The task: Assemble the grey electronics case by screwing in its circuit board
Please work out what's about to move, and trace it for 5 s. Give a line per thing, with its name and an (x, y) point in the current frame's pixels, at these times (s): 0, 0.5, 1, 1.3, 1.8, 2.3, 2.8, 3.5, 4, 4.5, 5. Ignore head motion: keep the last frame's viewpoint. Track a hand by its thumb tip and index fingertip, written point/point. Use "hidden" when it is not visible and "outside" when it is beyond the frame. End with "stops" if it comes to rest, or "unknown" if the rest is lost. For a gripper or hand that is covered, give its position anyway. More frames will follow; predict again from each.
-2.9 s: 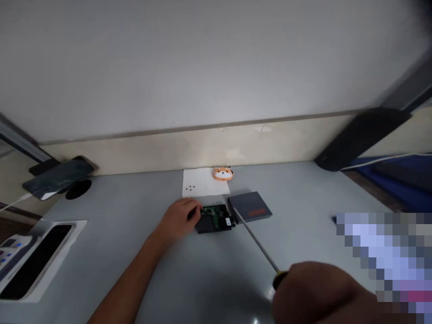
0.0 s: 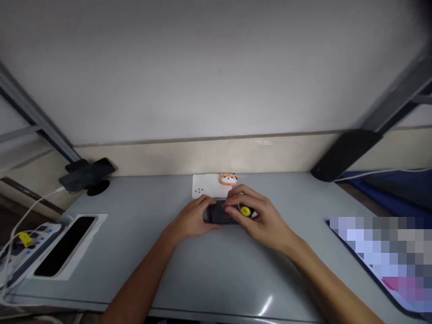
black and yellow screwdriver: (247, 212) (247, 205) (248, 199) (238, 180) (225, 187) (223, 188) (235, 190) (233, 193) (234, 193) (224, 186) (219, 187)
grey case cover with orange lettering: (221, 212) (227, 210) (226, 210) (225, 209) (221, 200) (221, 200) (222, 201) (223, 199) (223, 199) (222, 199) (219, 199)
left hand: (219, 228)/(219, 207) (219, 228)/(218, 205) (219, 222)/(218, 204) (215, 213)/(216, 207) (211, 203)/(206, 212) (214, 207)/(213, 200) (214, 210)/(212, 202) (207, 207)/(211, 200) (207, 209)/(213, 207) (203, 208)/(213, 208) (199, 205)/(208, 205)

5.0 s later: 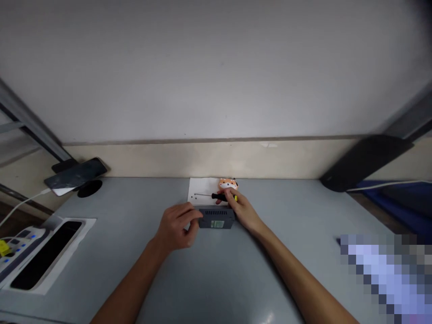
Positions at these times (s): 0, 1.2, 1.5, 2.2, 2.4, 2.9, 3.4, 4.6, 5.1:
black and yellow screwdriver: (217, 196) (247, 200) (247, 199) (250, 195) (236, 192) (217, 199) (233, 187) (239, 185) (238, 193)
grey case cover with orange lettering: (216, 212) (218, 211) (219, 210) (218, 211) (218, 212) (211, 213) (211, 209) (217, 229) (216, 221)
left hand: (194, 218)/(203, 219) (212, 221)/(221, 216) (214, 220)/(224, 215) (214, 219)/(225, 217) (212, 222)/(227, 218) (189, 207)/(196, 206) (201, 217)/(202, 208) (208, 245)/(214, 225) (205, 215)/(205, 227)
right hand: (226, 190)/(218, 195) (254, 182)/(248, 195) (255, 182)/(249, 195) (260, 180)/(253, 190) (245, 183)/(236, 190) (225, 191)/(218, 197) (246, 181)/(237, 186) (253, 179)/(245, 183) (253, 181)/(246, 189)

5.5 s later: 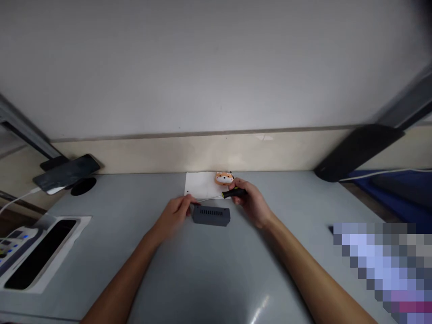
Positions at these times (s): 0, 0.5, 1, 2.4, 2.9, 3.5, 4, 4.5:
black and yellow screwdriver: (225, 194) (224, 197) (225, 197) (211, 192) (244, 186) (239, 192) (238, 191) (247, 185)
grey case cover with orange lettering: (211, 215) (211, 215) (211, 215) (210, 215) (203, 212) (204, 212) (205, 213) (209, 216)
small black screw: (188, 191) hidden hidden (190, 189) (215, 196) hidden hidden hidden
left hand: (191, 196)/(199, 207) (192, 200)/(196, 203) (192, 203)/(195, 206) (200, 215)/(207, 210) (200, 215)/(207, 208) (203, 214)/(208, 206) (205, 215)/(213, 206) (210, 217)/(220, 209)
right hand: (235, 183)/(230, 190) (234, 185)/(230, 192) (235, 185)/(231, 192) (218, 187)/(212, 192) (256, 170)/(250, 180) (249, 175)/(242, 185) (248, 174)/(242, 184) (260, 171)/(253, 178)

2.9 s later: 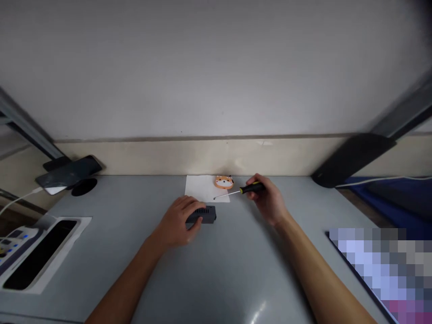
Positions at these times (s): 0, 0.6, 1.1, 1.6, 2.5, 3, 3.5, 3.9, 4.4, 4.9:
black and yellow screwdriver: (243, 190) (238, 195) (238, 195) (246, 189) (247, 189) (248, 189) (262, 202) (237, 221) (235, 225) (239, 222)
grey case cover with orange lettering: (203, 215) (204, 215) (205, 216) (208, 219) (204, 214) (211, 218) (210, 212) (210, 219) stops
left hand: (200, 218)/(207, 211) (202, 216)/(208, 209) (204, 218)/(212, 209) (209, 220)/(220, 212) (192, 202)/(202, 194) (205, 216)/(209, 205) (204, 209)/(204, 204) (202, 209)/(206, 208) stops
right hand: (255, 174)/(249, 184) (248, 179)/(241, 188) (247, 178)/(241, 188) (259, 175)/(252, 182) (256, 178)/(248, 185) (259, 177)/(250, 184) (270, 184)/(264, 197) (232, 217)/(234, 226) (228, 222)/(233, 232) (231, 219)/(236, 230)

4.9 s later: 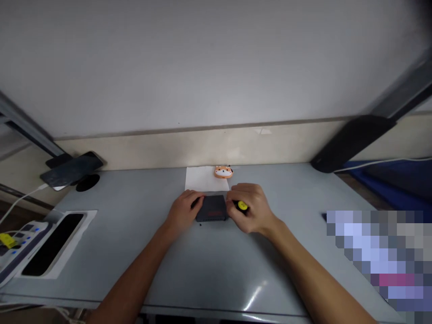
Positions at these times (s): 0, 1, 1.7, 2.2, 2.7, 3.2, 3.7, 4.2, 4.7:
black and yellow screwdriver: (238, 206) (225, 207) (233, 190) (237, 184) (238, 184) (238, 187) (238, 195) (231, 200) (230, 200)
grey case cover with orange lettering: (211, 208) (212, 207) (212, 208) (211, 207) (211, 207) (217, 210) (211, 221) (201, 217) (200, 218)
left hand: (202, 199)/(207, 198) (200, 195)/(207, 197) (207, 200)/(210, 199) (199, 185)/(198, 187) (195, 182)/(195, 181) (218, 207)/(217, 197) (208, 209)/(220, 198) (204, 199)/(215, 199) (207, 197)/(216, 201)
right hand: (230, 204)/(235, 214) (229, 192)/(226, 205) (245, 176)/(237, 185) (249, 174)/(240, 179) (249, 173)/(241, 179) (249, 173)/(241, 180) (245, 179)/(241, 189) (232, 187)/(232, 197) (234, 186)/(232, 197)

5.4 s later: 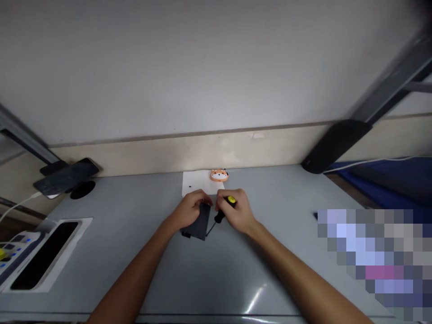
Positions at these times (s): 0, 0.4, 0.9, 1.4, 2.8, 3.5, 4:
black and yellow screwdriver: (219, 217) (220, 217) (233, 190) (227, 188) (221, 189) (221, 209) (225, 206)
left hand: (199, 203)/(211, 207) (201, 202)/(212, 206) (209, 203)/(211, 204) (198, 195)/(199, 196) (188, 190)/(190, 189) (193, 191)/(199, 191) (211, 206)/(215, 211)
right hand: (219, 201)/(219, 212) (220, 200)/(220, 213) (244, 175)/(238, 184) (238, 175)/(232, 182) (230, 176)/(224, 184) (221, 190)/(221, 202) (226, 189)/(225, 201)

